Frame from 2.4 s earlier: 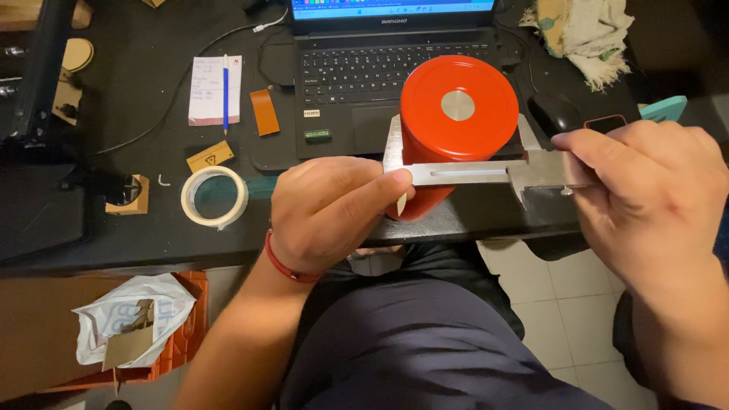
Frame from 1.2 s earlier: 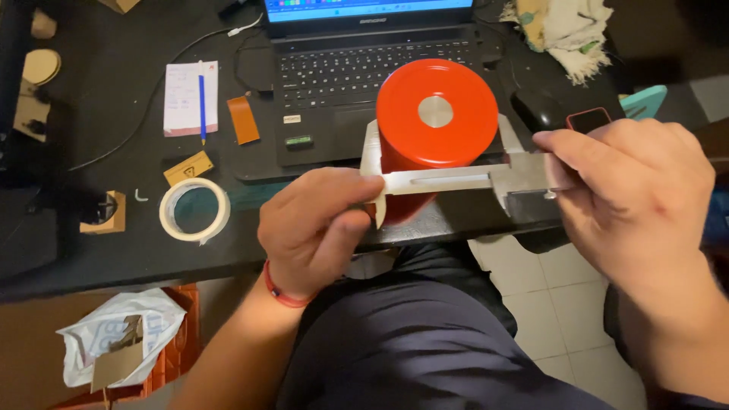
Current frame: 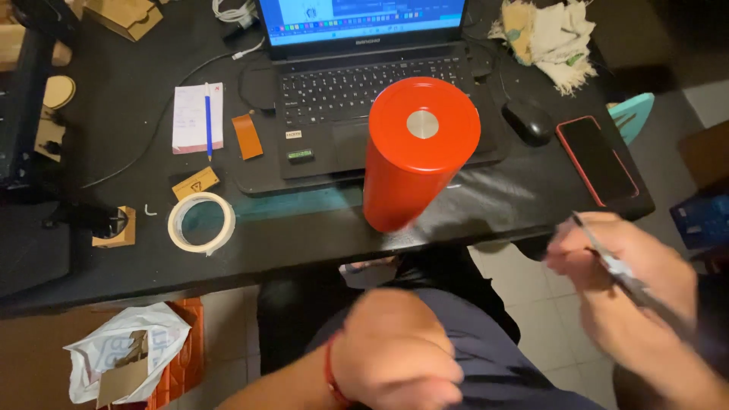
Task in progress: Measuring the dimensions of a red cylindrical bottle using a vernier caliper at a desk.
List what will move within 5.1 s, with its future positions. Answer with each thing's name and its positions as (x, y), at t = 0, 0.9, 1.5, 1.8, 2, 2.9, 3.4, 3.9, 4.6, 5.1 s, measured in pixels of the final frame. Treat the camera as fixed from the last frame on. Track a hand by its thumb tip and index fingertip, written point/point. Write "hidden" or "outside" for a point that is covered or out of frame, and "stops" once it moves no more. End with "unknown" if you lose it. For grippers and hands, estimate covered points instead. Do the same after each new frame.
metal vernier caliper: (629, 282) (454, 348) (390, 298) (383, 260) (382, 236) (370, 200) (371, 202) (371, 204) (369, 200) (367, 200)
left hand: (459, 389)/(453, 376) (384, 351)/(390, 381) (310, 286)/(320, 327) (305, 247)/(325, 298) (327, 233)/(341, 277) (320, 198)/(333, 228) (320, 199)/(331, 234) (332, 200)/(342, 235) (334, 193)/(347, 235) (335, 194)/(351, 232)
right hand: (582, 258)/(557, 262) (406, 365)/(355, 306) (552, 291)/(500, 316) (529, 220)/(519, 273) (530, 202)/(519, 249) (506, 170)/(494, 213) (508, 170)/(494, 213) (501, 175)/(493, 214) (500, 172)/(491, 211) (498, 178)/(491, 211)

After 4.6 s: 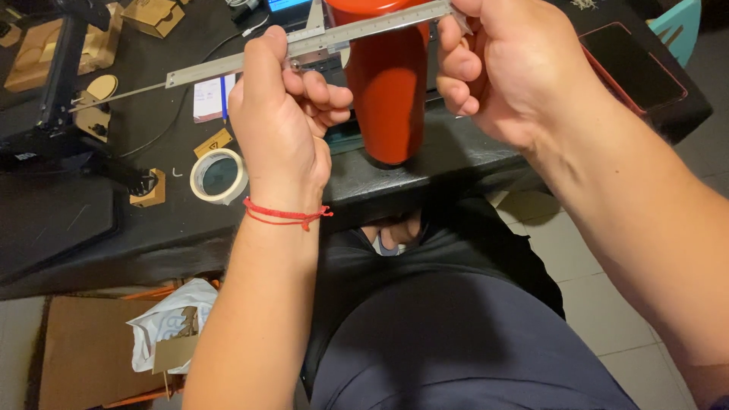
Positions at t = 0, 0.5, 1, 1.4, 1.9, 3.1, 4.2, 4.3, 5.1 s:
metal vernier caliper: (313, 43) (311, 42) (313, 42) (315, 45) (316, 45) (314, 43) (312, 42) (312, 42) (325, 95)
left hand: (277, 39)/(300, 88) (278, 39)/(304, 86) (281, 38)/(301, 86) (281, 37)/(301, 89) (280, 39)/(302, 90) (282, 37)/(304, 88) (282, 35)/(305, 88) (282, 33)/(304, 89) (281, 85)/(309, 135)
right hand: outside/(449, 42) (453, 6)/(448, 43) (452, 7)/(449, 46) (454, 5)/(448, 45) (457, 8)/(449, 41) (460, 20)/(452, 39) (457, 25)/(453, 40) (457, 25)/(455, 40) (459, 47)/(462, 95)

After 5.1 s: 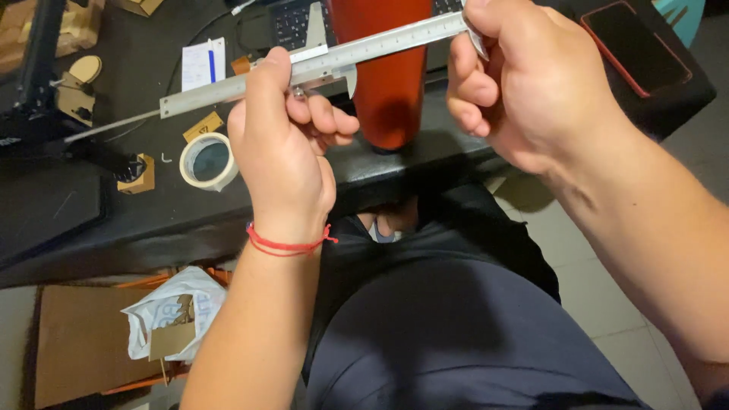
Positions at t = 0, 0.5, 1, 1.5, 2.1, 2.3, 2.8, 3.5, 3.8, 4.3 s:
metal vernier caliper: (319, 66) (343, 168) (351, 167) (352, 167) (354, 167) (333, 169) (350, 245) (416, 293) (424, 288) (427, 279)
left hand: (270, 55)/(302, 112) (308, 172)/(326, 190) (318, 173)/(347, 202) (318, 172)/(340, 212) (321, 170)/(346, 210) (303, 165)/(325, 216) (388, 205)/(311, 211) (443, 299)/(431, 309) (452, 287)/(438, 298) (429, 255)/(416, 267)
right hand: (466, 12)/(468, 67) (513, 101)/(480, 152) (530, 108)/(508, 159) (530, 109)/(526, 162) (530, 111)/(542, 163) (502, 150)/(491, 184) (431, 269)/(416, 259) (488, 261)/(482, 253) (498, 262)/(498, 266) (495, 255)/(495, 266)

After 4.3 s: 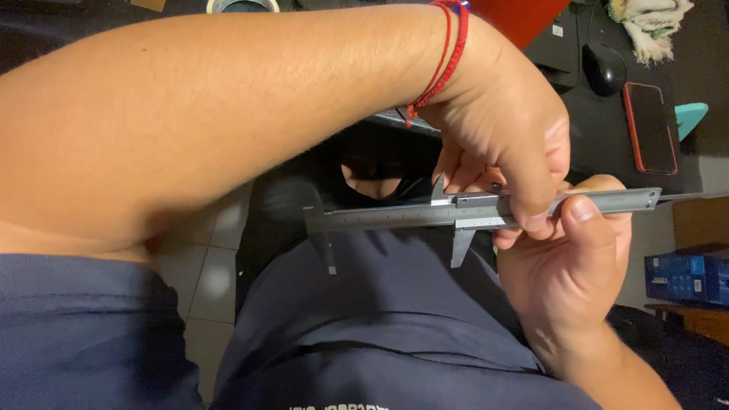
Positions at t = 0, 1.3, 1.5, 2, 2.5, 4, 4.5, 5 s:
metal vernier caliper: (483, 211) (590, 210) (587, 213) (548, 213) (545, 105) (554, 62) stops
left hand: (502, 187)/(473, 198) (421, 164)/(446, 178) (420, 146)/(419, 178) (414, 171)/(426, 168) (438, 89)/(434, 54) (451, 51)/(448, 16) (456, 9)/(445, 33) (461, 22)/(442, 43)
right hand: (575, 205)/(561, 219) (672, 225)/(650, 245) (676, 244)/(640, 261) (614, 235)/(589, 214) (586, 106)/(588, 112) (595, 62)/(599, 68) (596, 63)/(600, 69) (571, 60)/(580, 45)

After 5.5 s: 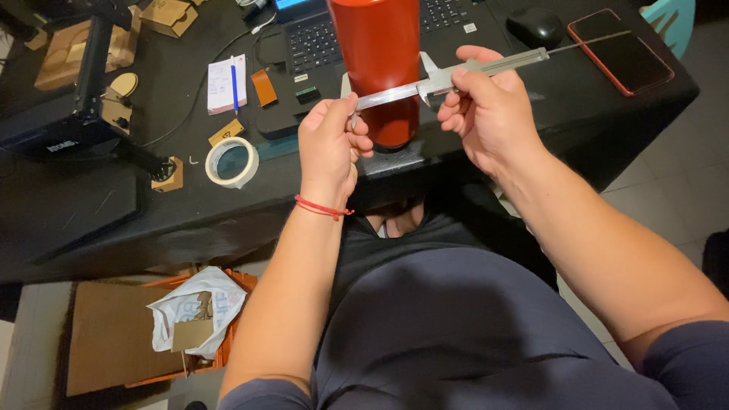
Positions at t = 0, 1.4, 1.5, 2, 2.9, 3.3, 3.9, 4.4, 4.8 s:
left hand: (352, 95)/(349, 116) (347, 93)/(356, 115) (348, 93)/(359, 114) stops

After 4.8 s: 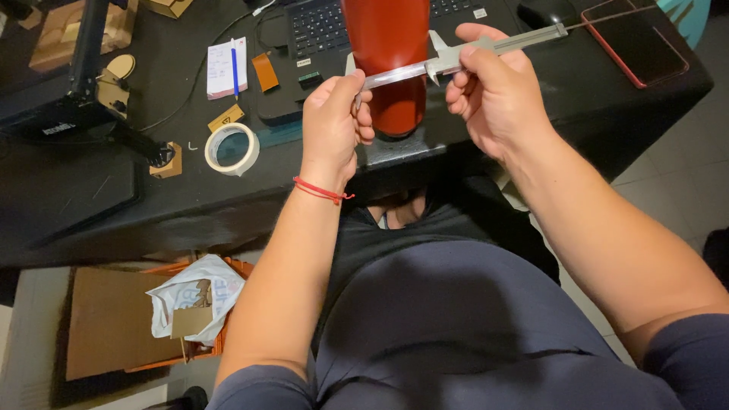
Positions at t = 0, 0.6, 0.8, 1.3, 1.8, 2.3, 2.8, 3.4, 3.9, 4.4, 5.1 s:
metal vernier caliper: (456, 59) (456, 56) (458, 66) (504, 151) (514, 199) (515, 203) (513, 202) (509, 193) (497, 225) (440, 229) (313, 201)
left hand: (359, 73)/(367, 95) (359, 72)/(367, 96) (361, 83)/(367, 111) (348, 181)/(361, 181) (350, 200)/(351, 201) (348, 201)/(350, 206) (346, 206)/(348, 208) (366, 231)/(403, 244) (376, 283)/(431, 267) (337, 250)/(348, 256) (237, 226)/(250, 237)
right hand: (466, 53)/(459, 31) (467, 52)/(458, 30) (469, 61)/(462, 39) (514, 170)/(498, 117) (530, 222)/(530, 182) (532, 228)/(531, 190) (533, 226)/(530, 188) (515, 212)/(511, 177) (464, 258)/(459, 227) (356, 256)/(350, 246) (308, 215)/(293, 190)

